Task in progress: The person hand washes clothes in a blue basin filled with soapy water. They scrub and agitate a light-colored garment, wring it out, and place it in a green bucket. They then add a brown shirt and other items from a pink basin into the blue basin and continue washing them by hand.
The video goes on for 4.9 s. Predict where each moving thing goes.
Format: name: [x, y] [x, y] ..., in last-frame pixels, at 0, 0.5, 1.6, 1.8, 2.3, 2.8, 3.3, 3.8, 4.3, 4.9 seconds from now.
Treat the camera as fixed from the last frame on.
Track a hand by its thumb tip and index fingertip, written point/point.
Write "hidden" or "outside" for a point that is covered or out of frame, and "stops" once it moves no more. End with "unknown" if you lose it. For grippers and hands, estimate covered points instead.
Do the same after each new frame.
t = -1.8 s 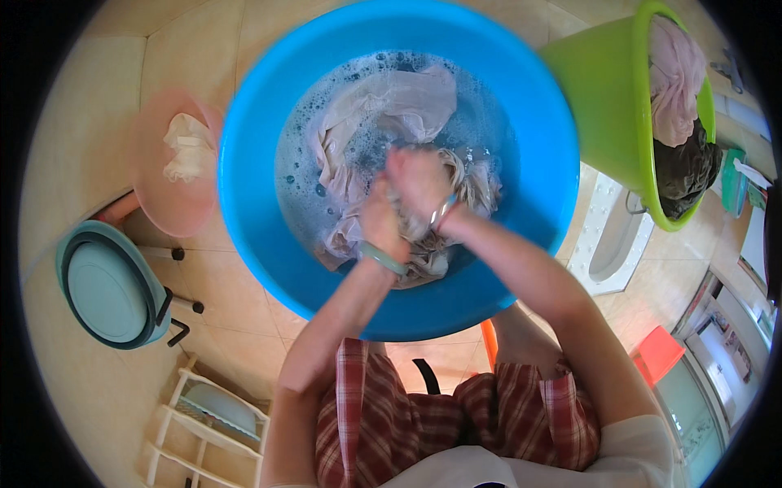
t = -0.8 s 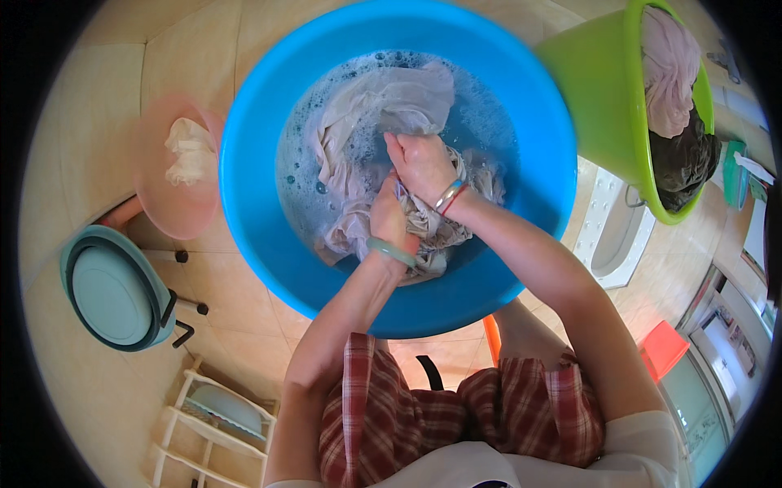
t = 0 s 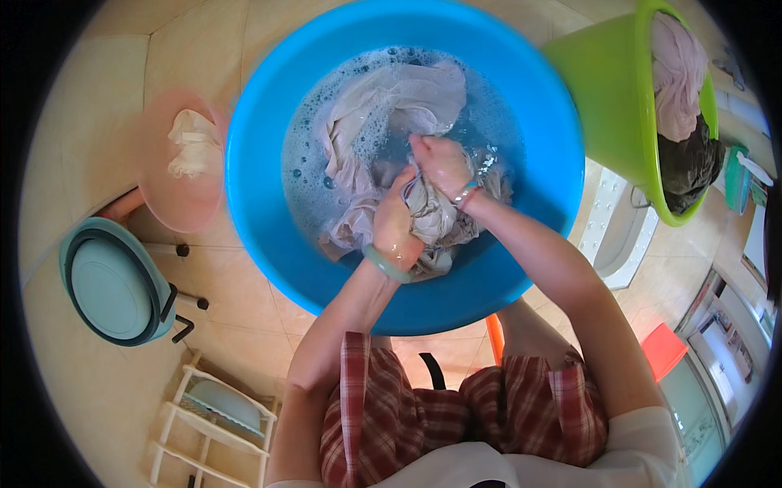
light lavender-gray garment: [409, 177] [416, 166] [412, 208] [399, 188] [409, 179] [416, 185] [418, 225] [416, 208] [408, 202] [407, 204]
left hand: [398, 171]/[419, 167] [382, 165]/[409, 168] [400, 165]/[379, 145] [333, 156]/[360, 143] [340, 150]/[381, 139] [365, 167]/[382, 151] [376, 170]/[395, 160] [385, 171]/[403, 164] [365, 174]/[386, 174] [373, 204]/[373, 204]
right hand: [406, 148]/[408, 157] [377, 192]/[393, 195] [412, 152]/[400, 135] [420, 138]/[404, 113] [347, 233]/[348, 222] [344, 187]/[360, 187] [361, 162]/[376, 169] [379, 145]/[391, 153] [413, 126]/[415, 132] [429, 158]/[426, 143]

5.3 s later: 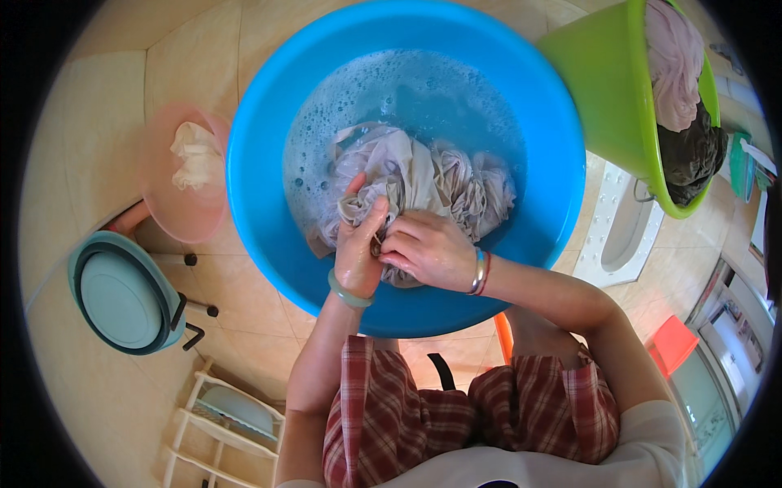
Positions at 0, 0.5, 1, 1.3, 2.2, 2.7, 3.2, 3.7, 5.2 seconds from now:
light lavender-gray garment: [409, 189] [381, 214] [415, 226] [438, 193] [429, 194] [421, 214] [270, 283] [354, 172] [425, 173]
left hand: [369, 196]/[367, 177] [303, 178]/[325, 163] [364, 180]/[385, 170] [350, 193]/[368, 181] [366, 197]/[386, 183] [372, 188]/[387, 177] [133, 338]/[143, 263] [193, 215]/[193, 182] [354, 153]/[364, 125]
right hand: [386, 253]/[398, 244] [380, 184]/[379, 169] [370, 165]/[381, 163] [353, 199]/[363, 198] [358, 193]/[371, 194] [390, 160]/[390, 154] [378, 242]/[335, 163] [425, 230]/[411, 184] [328, 239]/[342, 224]

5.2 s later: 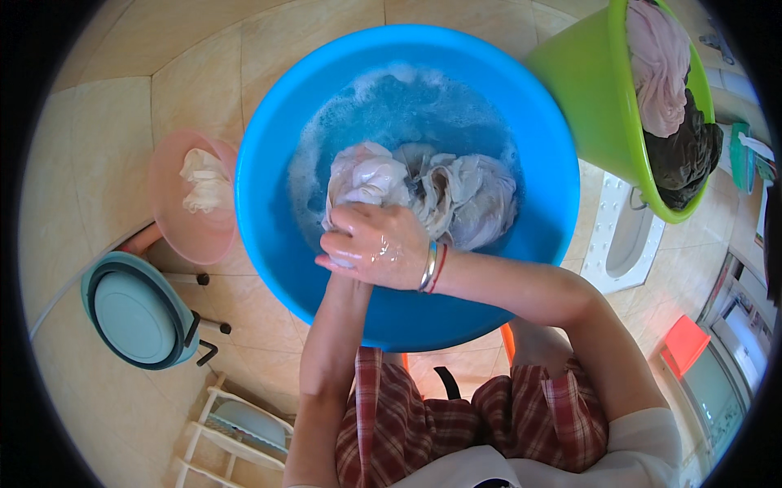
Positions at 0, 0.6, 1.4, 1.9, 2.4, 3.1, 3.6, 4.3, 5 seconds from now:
light lavender-gray garment: [422, 195] [395, 216] [423, 203] [430, 199] [356, 236] [363, 168] [390, 181] [385, 172] [388, 191]
left hand: [354, 179]/[363, 151] [333, 172]/[351, 161] [346, 177]/[358, 172] [375, 247]/[344, 212] [258, 266]/[290, 215] [397, 209]/[357, 186] [343, 157]/[371, 140] [348, 171]/[359, 162] [350, 166]/[377, 176]
right hand: [333, 261]/[345, 248] [405, 156]/[406, 141] [326, 217]/[339, 212] [324, 225]/[313, 194] [398, 193]/[382, 192] [426, 184]/[417, 140] [376, 258]/[365, 216] [410, 153]/[418, 148] [337, 301]/[349, 287]

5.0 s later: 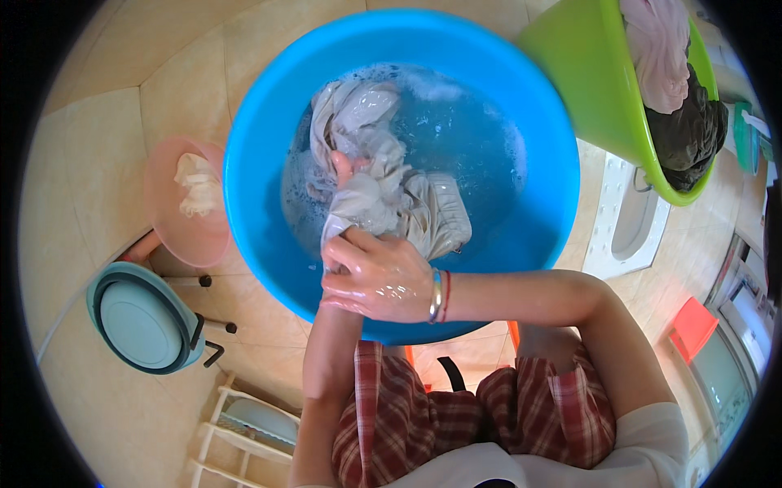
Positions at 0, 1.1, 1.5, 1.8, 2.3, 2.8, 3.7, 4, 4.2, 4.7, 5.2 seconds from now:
light lavender-gray garment: [381, 183] [382, 174] [378, 139] [377, 152] [397, 150] [470, 261] [498, 238] [497, 293] [502, 297] [506, 308] [456, 283]
left hand: [343, 158]/[371, 168] [364, 163]/[401, 162] [376, 171]/[393, 164] [409, 191]/[420, 197] [503, 247]/[509, 226] [398, 260]/[444, 208] [454, 302]/[481, 261] [457, 343]/[494, 303] [437, 364]/[480, 329] [521, 445]/[401, 324] [502, 347]/[459, 267]
right hand: [333, 298]/[345, 284] [358, 284]/[363, 273] [362, 197]/[373, 197] [426, 142]/[422, 160] [468, 162]/[470, 142] [545, 402]/[578, 321] [534, 106]/[496, 116] [533, 240]/[464, 236] [524, 246]/[465, 235] [545, 156]/[502, 138] [483, 222]/[471, 104]

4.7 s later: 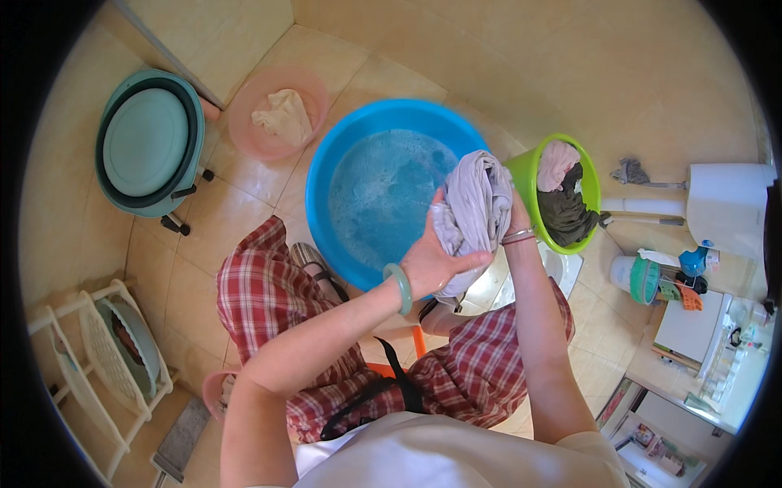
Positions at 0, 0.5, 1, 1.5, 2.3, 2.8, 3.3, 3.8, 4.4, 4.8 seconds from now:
light lavender-gray garment: [472, 213] [449, 207] [473, 196] [484, 196] [445, 202] [465, 196] [458, 201] [455, 192] [461, 197] [467, 188]
left hand: [485, 254]/[435, 193] [462, 240]/[444, 214] [451, 180]/[486, 184] [484, 221]/[468, 192] [449, 205]/[440, 193] [448, 183]/[472, 197] [451, 218]/[438, 191] [448, 199]/[436, 183] [454, 213]/[444, 182] [449, 181]/[447, 161]
right hand: [496, 175]/[484, 166] [476, 173]/[483, 148] [525, 160]/[490, 142] [501, 148]/[497, 146] [490, 154]/[480, 137] [527, 156]/[495, 136] [468, 168]/[481, 153] [504, 193]/[480, 139] [475, 171]/[464, 154] [486, 171]/[496, 151]

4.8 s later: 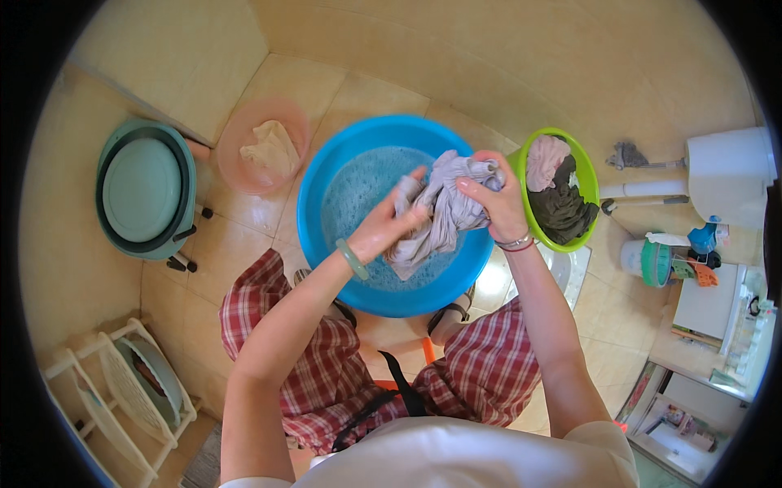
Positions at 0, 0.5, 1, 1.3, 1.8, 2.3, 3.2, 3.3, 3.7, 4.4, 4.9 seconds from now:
light lavender-gray garment: [442, 205] [456, 216] [455, 195] [443, 204] [467, 215] [441, 248] [412, 251] [424, 237] [499, 195] [583, 174] [576, 172]
left hand: [420, 202]/[422, 179] [391, 178]/[437, 193] [390, 169]/[412, 162] [401, 172]/[404, 159] [464, 220]/[464, 217] [472, 318]/[478, 313] [431, 300]/[439, 298] [433, 287]/[442, 286] [439, 154]/[438, 155] [549, 217]/[565, 190] [552, 209]/[553, 199]
right hand: [459, 185]/[468, 162] [452, 242]/[469, 210] [458, 202]/[484, 185] [455, 208]/[475, 193] [463, 185]/[434, 183] [424, 219]/[427, 224] [403, 227]/[406, 230] [414, 210]/[417, 217] [510, 157]/[496, 153] [558, 193]/[585, 177] [558, 192]/[578, 178]

